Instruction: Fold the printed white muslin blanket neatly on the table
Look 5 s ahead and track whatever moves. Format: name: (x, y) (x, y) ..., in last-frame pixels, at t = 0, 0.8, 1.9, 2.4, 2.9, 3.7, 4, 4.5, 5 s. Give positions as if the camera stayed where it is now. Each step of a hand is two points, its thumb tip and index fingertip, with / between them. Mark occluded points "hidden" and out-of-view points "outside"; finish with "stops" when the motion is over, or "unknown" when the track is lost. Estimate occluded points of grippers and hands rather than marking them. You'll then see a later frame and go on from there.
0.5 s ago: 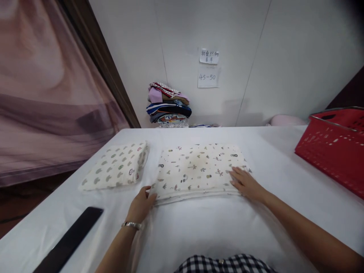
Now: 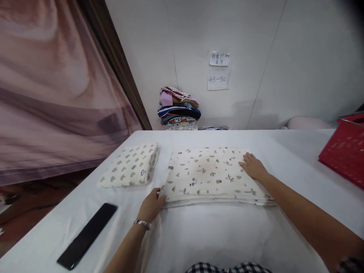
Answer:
printed white muslin blanket: (214, 175) (215, 177) (220, 174) (221, 175) (216, 174) (208, 177) (207, 177) (224, 172) (236, 175)
left hand: (162, 195)/(161, 191) (161, 185)/(162, 195) (172, 178)/(172, 186) (174, 179)/(173, 187) unknown
right hand: (241, 162)/(242, 157) (215, 158)/(217, 153) (200, 162)/(200, 158) (180, 167)/(179, 165) (192, 181)/(189, 172) (235, 169)/(236, 161) (221, 166)/(220, 157) (200, 168)/(198, 163) (255, 160)/(239, 159)

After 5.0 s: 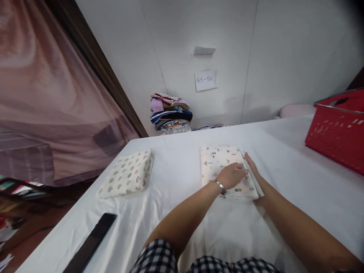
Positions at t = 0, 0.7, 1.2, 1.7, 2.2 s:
left hand: (248, 172)/(244, 171) (238, 192)/(235, 180) (247, 191)/(243, 177) (251, 195)/(248, 182) (256, 187)/(251, 187)
right hand: (243, 154)/(229, 155) (230, 153)/(229, 151) (236, 150)/(238, 143) (245, 153)/(245, 148) (263, 182)/(263, 182)

